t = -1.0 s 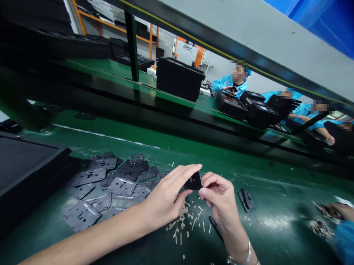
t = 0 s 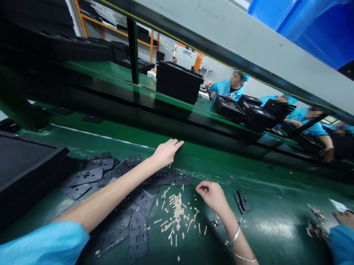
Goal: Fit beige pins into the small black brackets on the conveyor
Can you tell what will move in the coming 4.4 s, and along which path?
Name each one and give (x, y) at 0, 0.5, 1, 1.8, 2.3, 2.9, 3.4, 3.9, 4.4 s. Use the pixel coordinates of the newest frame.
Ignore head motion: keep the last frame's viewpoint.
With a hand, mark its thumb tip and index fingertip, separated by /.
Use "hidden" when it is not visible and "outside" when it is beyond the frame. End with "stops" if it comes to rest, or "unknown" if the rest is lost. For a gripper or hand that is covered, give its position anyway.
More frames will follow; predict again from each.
small black bracket: (179, 148) (173, 145) stops
left hand: (172, 152)/(183, 142) (178, 165)/(185, 160) (186, 179)/(182, 194) (185, 183)/(185, 193) (187, 187)/(189, 195) (184, 189)/(185, 199) (186, 186)/(185, 197) (184, 190)/(185, 197) (183, 191)/(185, 198)
right hand: (200, 189)/(197, 191) (198, 196)/(195, 196) (188, 185)/(186, 189) (193, 185)/(191, 187) (189, 185)/(188, 189) (190, 193)/(183, 191) (189, 190)/(185, 189) (190, 190)/(188, 192) (191, 193)/(187, 195)

